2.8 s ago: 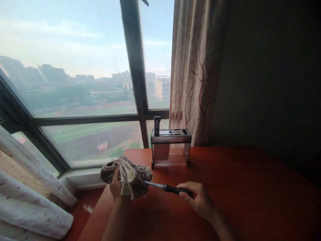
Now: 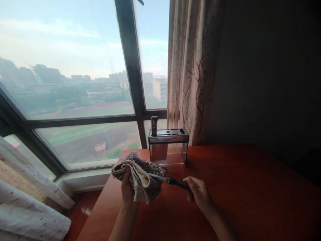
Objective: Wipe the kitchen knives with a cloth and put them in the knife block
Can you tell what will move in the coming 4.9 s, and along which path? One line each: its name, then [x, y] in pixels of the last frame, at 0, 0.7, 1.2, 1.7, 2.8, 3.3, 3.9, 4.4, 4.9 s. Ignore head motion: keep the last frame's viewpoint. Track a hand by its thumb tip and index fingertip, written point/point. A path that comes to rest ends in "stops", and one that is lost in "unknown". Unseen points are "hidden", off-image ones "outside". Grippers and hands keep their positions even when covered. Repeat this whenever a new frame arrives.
folded gray-brown cloth: [139, 176] [164, 184] [158, 182] hidden [162, 177] [181, 169] [199, 165] [200, 164] [203, 166]
honing steel with black handle: [156, 177] [159, 171] [155, 173] [153, 176] [144, 173] [166, 179] [186, 182] [187, 181] [187, 173]
left hand: [133, 168]/[135, 163] [163, 176]/[163, 171] [157, 173]/[158, 172] unknown
right hand: [188, 178]/[181, 185] [180, 188]/[178, 182] [173, 196]/[171, 186] [172, 199]/[168, 188] unknown

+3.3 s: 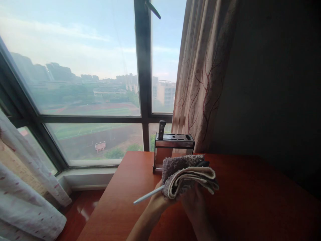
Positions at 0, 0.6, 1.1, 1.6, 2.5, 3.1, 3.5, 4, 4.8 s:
folded gray-brown cloth: [187, 175] [204, 172] [205, 172] [208, 174] [209, 172] [208, 173] [207, 173] [212, 172] [201, 177]
honing steel with black handle: [172, 183] [191, 189] [191, 188] [192, 179] [191, 182] [189, 180] [193, 185] [191, 180] [193, 181]
left hand: [182, 197]/[178, 178] [188, 198]/[186, 204] [188, 197]/[187, 207] [184, 193]/[183, 201] [186, 197]/[184, 207] [183, 190]/[187, 203] [185, 193]/[193, 209] [181, 193]/[188, 208] [184, 191]/[183, 203]
right hand: [191, 183]/[176, 177] [208, 172]/[201, 170] [203, 170]/[201, 170] [216, 172]/[210, 168] [202, 174]/[205, 171] unknown

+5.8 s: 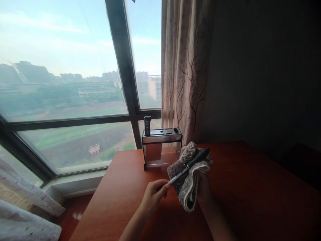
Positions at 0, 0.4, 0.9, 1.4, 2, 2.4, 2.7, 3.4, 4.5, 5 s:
folded gray-brown cloth: [190, 172] [190, 173] [187, 174] [194, 170] [202, 166] [196, 165] [195, 164] [200, 169] [197, 164] [197, 164]
honing steel with black handle: [181, 174] [180, 173] [179, 174] [179, 176] [179, 176] [178, 176] [178, 175] [182, 188] [178, 176] [178, 177]
left hand: [170, 185]/[172, 188] [170, 185]/[173, 189] [169, 182]/[169, 193] [169, 182]/[170, 193] [171, 186]/[171, 190] [169, 186]/[170, 181] [169, 186]/[171, 181] [178, 190]/[182, 202] [171, 182]/[172, 189] [169, 185]/[170, 184]

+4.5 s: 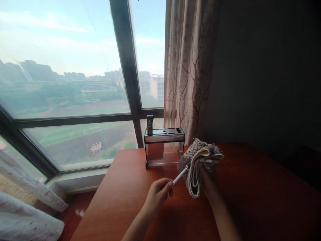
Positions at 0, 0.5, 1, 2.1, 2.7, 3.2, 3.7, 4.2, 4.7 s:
folded gray-brown cloth: [200, 164] [200, 164] [206, 168] [203, 165] [204, 165] [200, 164] [206, 166] [202, 165] [199, 168]
honing steel with black handle: [180, 176] [180, 177] [186, 185] [178, 177] [182, 181] [173, 175] [182, 183] [176, 179] [182, 185]
left hand: [173, 182]/[174, 188] [172, 184]/[172, 183] [179, 189]/[182, 202] [169, 184]/[171, 182] [176, 186]/[176, 196] [165, 181]/[165, 179] [175, 186]/[176, 200] [170, 184]/[171, 189] [177, 186]/[181, 201]
right hand: [199, 163]/[200, 158] [199, 163]/[199, 158] [211, 164]/[199, 163] [210, 160]/[205, 155] [212, 162]/[204, 159] [203, 159]/[201, 157] [212, 161]/[203, 159] [205, 159]/[203, 156] [206, 165]/[196, 163]

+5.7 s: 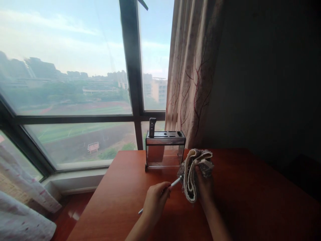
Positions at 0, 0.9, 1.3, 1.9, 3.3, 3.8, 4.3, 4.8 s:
folded gray-brown cloth: [195, 172] [196, 171] [193, 171] [187, 173] [187, 171] [194, 170] [200, 169] [199, 169]
honing steel with black handle: [176, 182] [177, 187] [176, 182] [175, 189] [174, 185] [176, 185] [175, 181] [177, 186]
left hand: [171, 187]/[173, 191] [176, 192]/[175, 196] [172, 188]/[172, 195] [176, 188]/[175, 202] [174, 190]/[176, 191] [173, 190]/[175, 186] [171, 186]/[173, 186] [174, 192]/[177, 191]

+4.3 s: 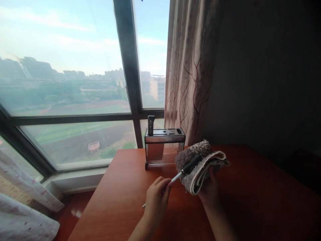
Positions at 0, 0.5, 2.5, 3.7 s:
folded gray-brown cloth: [200, 166] [199, 166] hidden [191, 175]
honing steel with black handle: [176, 178] [178, 183] [181, 185] [179, 189]
left hand: [171, 183]/[174, 184] [174, 189]/[178, 189] [176, 186]/[179, 198] [176, 187]/[180, 204]
right hand: [210, 165]/[201, 162] [196, 166]/[198, 159] unknown

